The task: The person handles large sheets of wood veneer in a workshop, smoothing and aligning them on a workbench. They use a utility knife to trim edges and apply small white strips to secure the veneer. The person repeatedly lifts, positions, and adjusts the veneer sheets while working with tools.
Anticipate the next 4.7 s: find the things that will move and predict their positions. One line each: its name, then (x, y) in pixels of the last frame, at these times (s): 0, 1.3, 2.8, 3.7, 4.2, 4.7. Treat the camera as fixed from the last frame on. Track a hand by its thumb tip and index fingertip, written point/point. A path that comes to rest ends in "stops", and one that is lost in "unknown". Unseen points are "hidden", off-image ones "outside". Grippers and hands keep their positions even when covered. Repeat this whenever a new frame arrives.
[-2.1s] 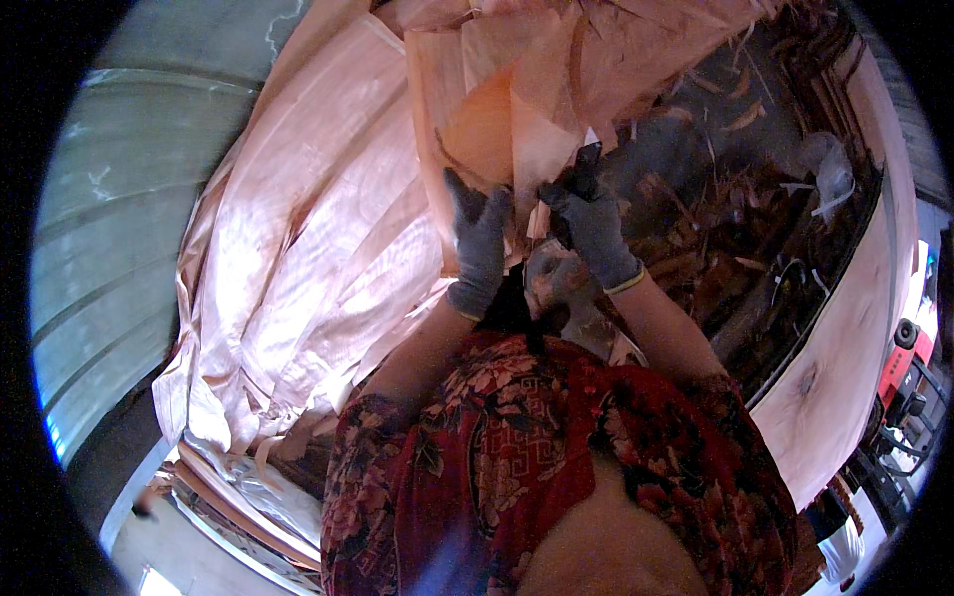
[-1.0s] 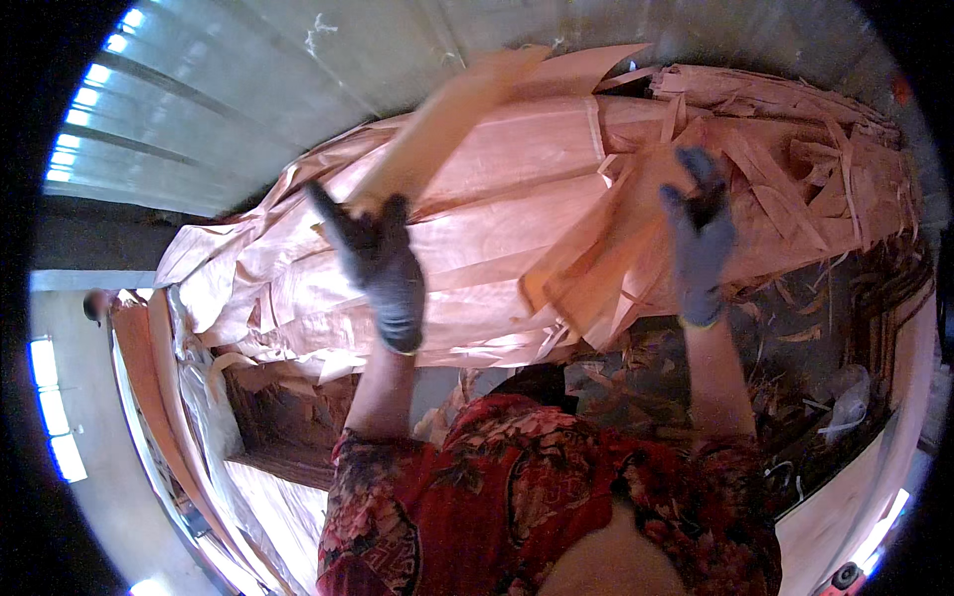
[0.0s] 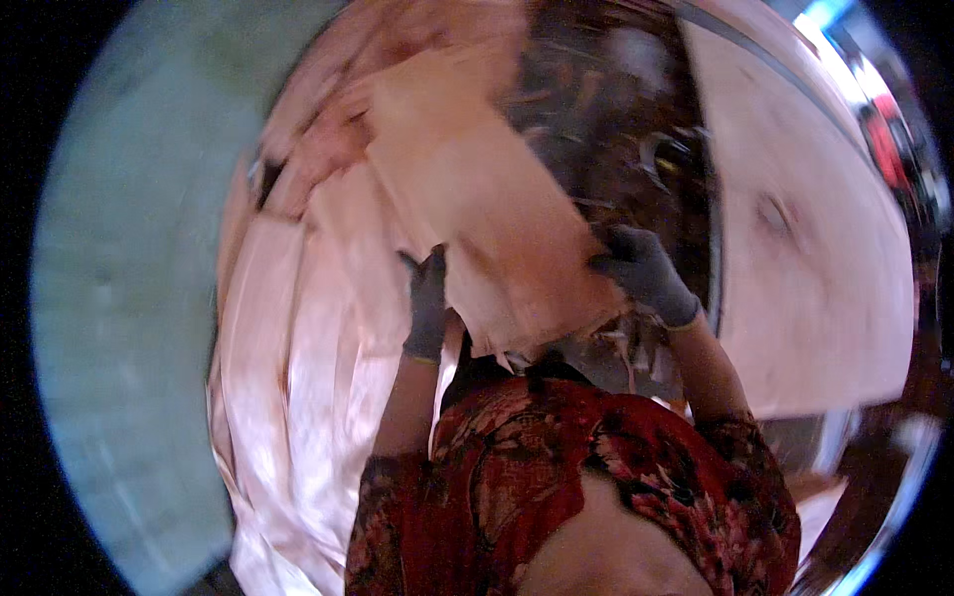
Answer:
black utility knife: (604, 238) (806, 403) (846, 296) (849, 298) (788, 216) (788, 214)
rectangular veneer sheet: (484, 216) (777, 334) (823, 215) (738, 273) (730, 263) (702, 93)
left hand: (437, 256)/(428, 242) (723, 328)/(718, 325) (780, 299)/(763, 300) (687, 250)/(670, 230) (650, 260)/(634, 233) (677, 52)/(647, 24)
right hand: (588, 265)/(581, 235) (797, 396)/(803, 383) (846, 281)/(836, 278) (838, 294)/(838, 286) (785, 217)/(787, 209) unknown

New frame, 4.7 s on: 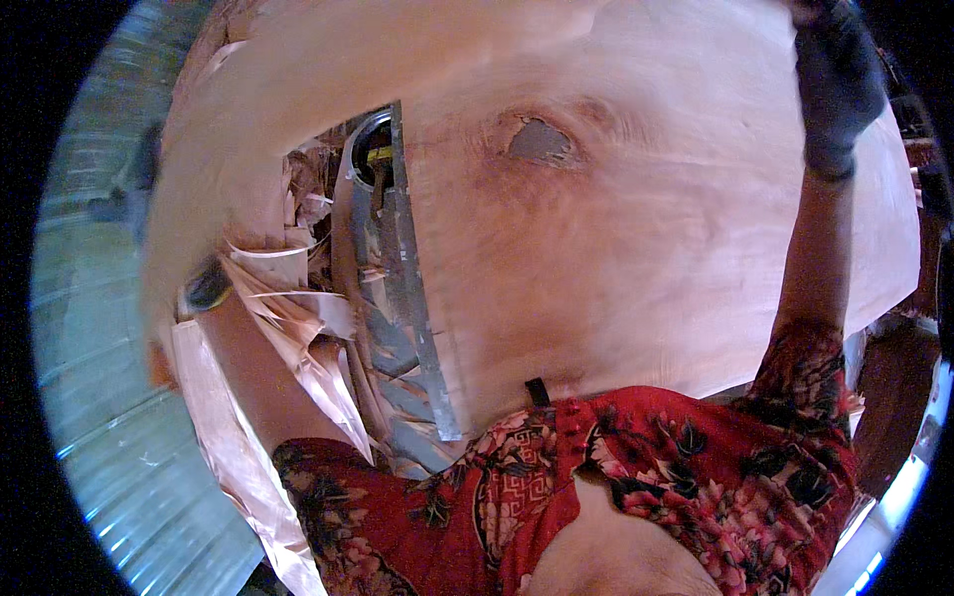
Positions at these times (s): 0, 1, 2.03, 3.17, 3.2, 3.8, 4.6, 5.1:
black utility knife: (646, 140) (634, 137) (650, 158) (535, 161) (534, 160) (499, 153) (610, 189) (699, 154)
rectangular veneer sheet: (343, 67) (499, 111) (504, 113) (503, 128) stops
left hand: (182, 143)/(169, 131) (487, 183)/(483, 152) (473, 176)/(471, 156) (488, 152)/(467, 116) (487, 151)/(465, 115) (490, 148)/(458, 115) (511, 169)/(451, 117) (515, 167)/(451, 115)

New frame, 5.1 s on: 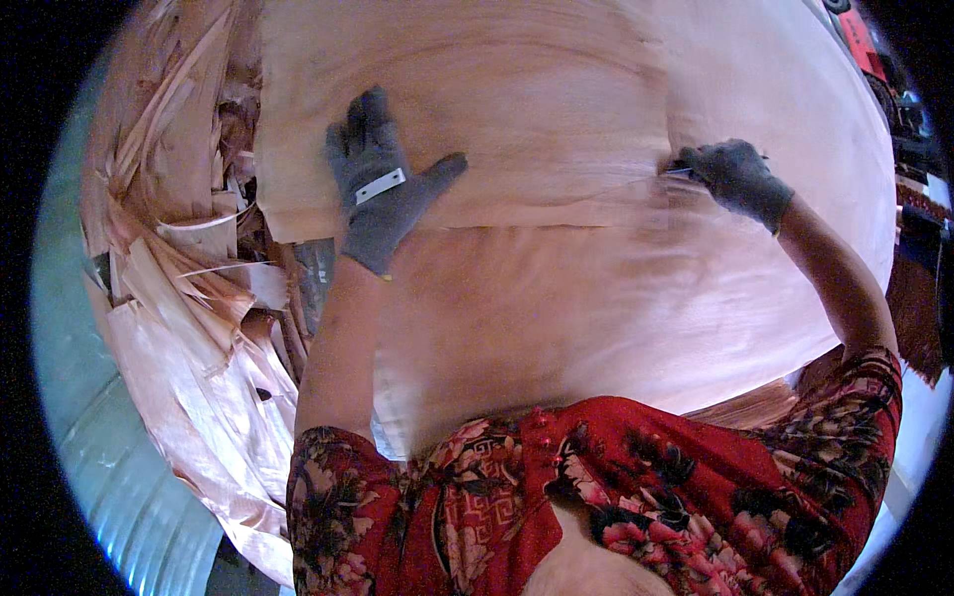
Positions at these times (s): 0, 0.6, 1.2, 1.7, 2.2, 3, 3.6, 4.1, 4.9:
black utility knife: (695, 168) (459, 79) (506, 66) (600, 115) (649, 186) (608, 146) (524, 111) (523, 105) (538, 119)
rectangular veneer sheet: (462, 119) (462, 119) (462, 119) (462, 119) (462, 119) (462, 119) (440, 94) (205, 133) (287, 516)
left hand: (458, 163)/(377, 93) (469, 160)/(377, 94) (463, 160)/(386, 90) (459, 160)/(427, 103) (450, 159)/(422, 103) (456, 155)/(421, 102) (288, 121)/(249, 99) (93, 288)/(69, 283) (243, 550)/(245, 551)
right hand: (705, 175)/(689, 166) (468, 86)/(450, 85) (511, 73)/(502, 69) (611, 123)/(614, 117) (657, 197)/(663, 201) (601, 167)/(612, 156) (508, 142)/(513, 110) (509, 132)/(512, 97) (545, 139)/(530, 89)

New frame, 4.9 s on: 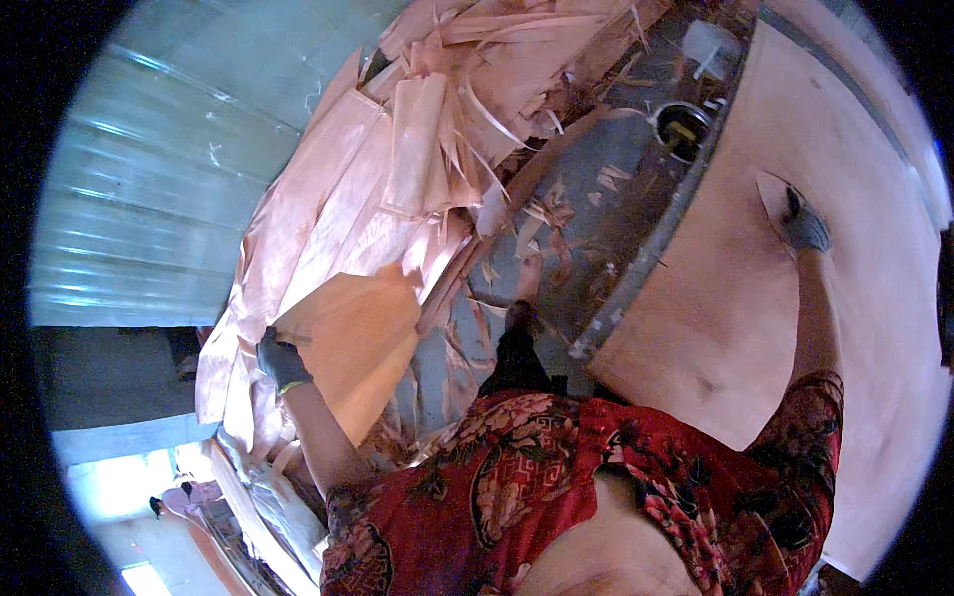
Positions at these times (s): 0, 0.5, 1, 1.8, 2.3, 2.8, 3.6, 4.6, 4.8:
black utility knife: (793, 203) (815, 231) stops
rectangular veneer sheet: (355, 343) (309, 255) (299, 186) hidden hidden hidden hidden hidden hidden
long white perforated tape strip: hidden hidden hidden (728, 65) (709, 68) (681, 86) (706, 68) (712, 66) (686, 68)
left hand: (272, 320)/(273, 323) (269, 224)/(272, 224) (274, 132)/(276, 138) (679, 53)/(677, 60) (678, 39)/(683, 52) (736, 38)/(748, 54) (725, 64)/(729, 84) (690, 64)/(698, 69) (696, 62)/(711, 63)
right hand: (791, 216)/(794, 188) (799, 284)/(821, 283) (780, 289)/(794, 295) (762, 245)/(771, 249) (732, 55)/(740, 63) (663, 156)/(682, 172) (697, 69)/(694, 72) (688, 73)/(726, 82) (695, 89)/(731, 107)

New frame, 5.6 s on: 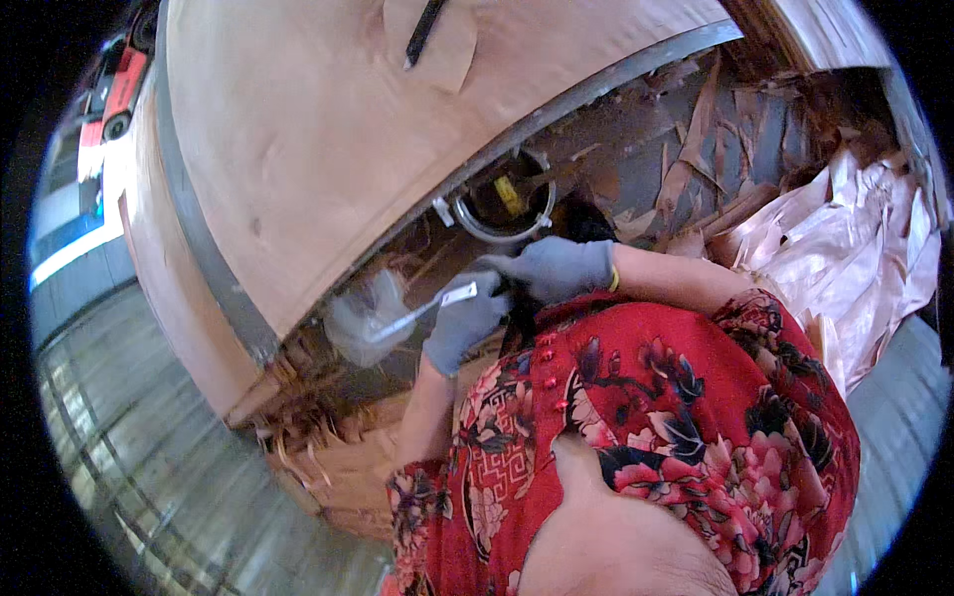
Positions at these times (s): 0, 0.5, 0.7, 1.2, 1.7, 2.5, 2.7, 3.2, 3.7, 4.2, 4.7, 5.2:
long white perforated tape strip: (492, 271) (498, 180) (514, 168) (525, 154) (563, 137) (554, 134) (551, 133) (541, 130) (577, 52) (564, 62) (564, 62) (578, 57)
brush with yellow band: (508, 195) (508, 195) (508, 195) (508, 195) (506, 199) (486, 192) (486, 192) (486, 192) (486, 192) (486, 192) (486, 192) hidden
left hand: (505, 294)/(496, 290) (478, 212)/(481, 222) (480, 212)/(478, 214) (484, 212)/(483, 216) (492, 215)/(485, 215) (429, 416)/(422, 420) (478, 336)/(469, 337) (444, 177)/(446, 193) (456, 153)/(457, 169) (419, 144)/(413, 166) (401, 129)/(375, 119) (452, 99)/(429, 63)
right hand: (532, 292)/(486, 257) (580, 187)/(564, 174) (563, 179)/(538, 164) (561, 192)/(538, 182) (572, 219)/(544, 204) (565, 205)/(547, 192) (538, 234)/(510, 212) (600, 107)/(595, 107) (492, 128)/(460, 117) (461, 112)/(477, 107) (467, 110)/(484, 106) (504, 124)/(509, 126)

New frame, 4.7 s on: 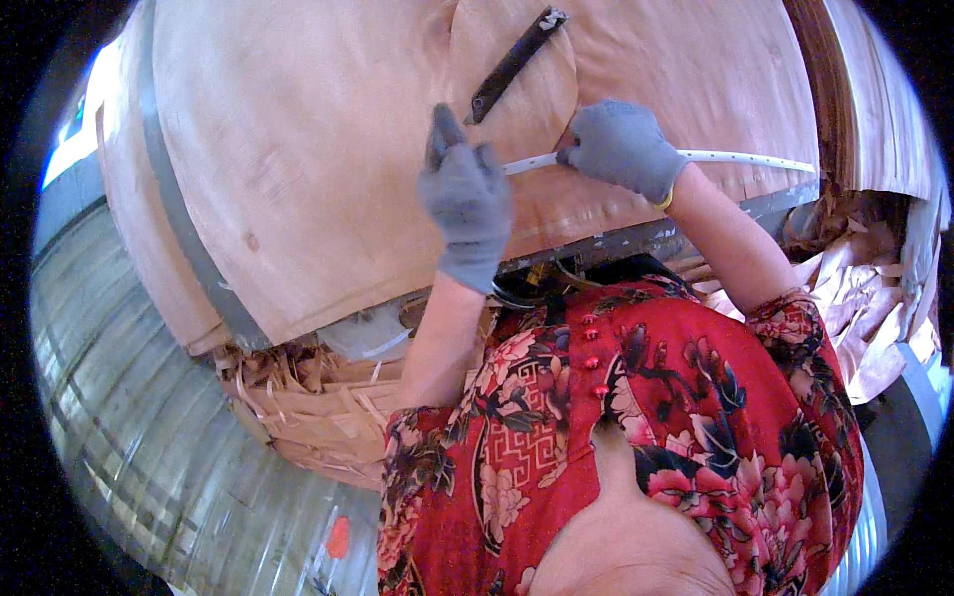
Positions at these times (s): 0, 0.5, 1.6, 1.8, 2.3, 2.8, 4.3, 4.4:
long white perforated tape strip: (689, 155) (711, 173) (763, 147) (772, 148) (775, 158) (750, 30) (473, 53) (474, 53)
left hand: (494, 143)/(465, 119) (561, 130)/(557, 84) (576, 129)/(568, 81) (582, 124)/(593, 74) (598, 109)/(606, 74) (541, 61)/(516, 9) (466, 91)/(429, 52) (479, 90)/(449, 51)
right hand: (571, 149)/(586, 147) (609, 191)/(610, 190) (594, 65)/(631, 76) (614, 69)/(642, 74) (648, 98)/(646, 97) outside (470, 45)/(496, 34) (471, 44)/(498, 33)

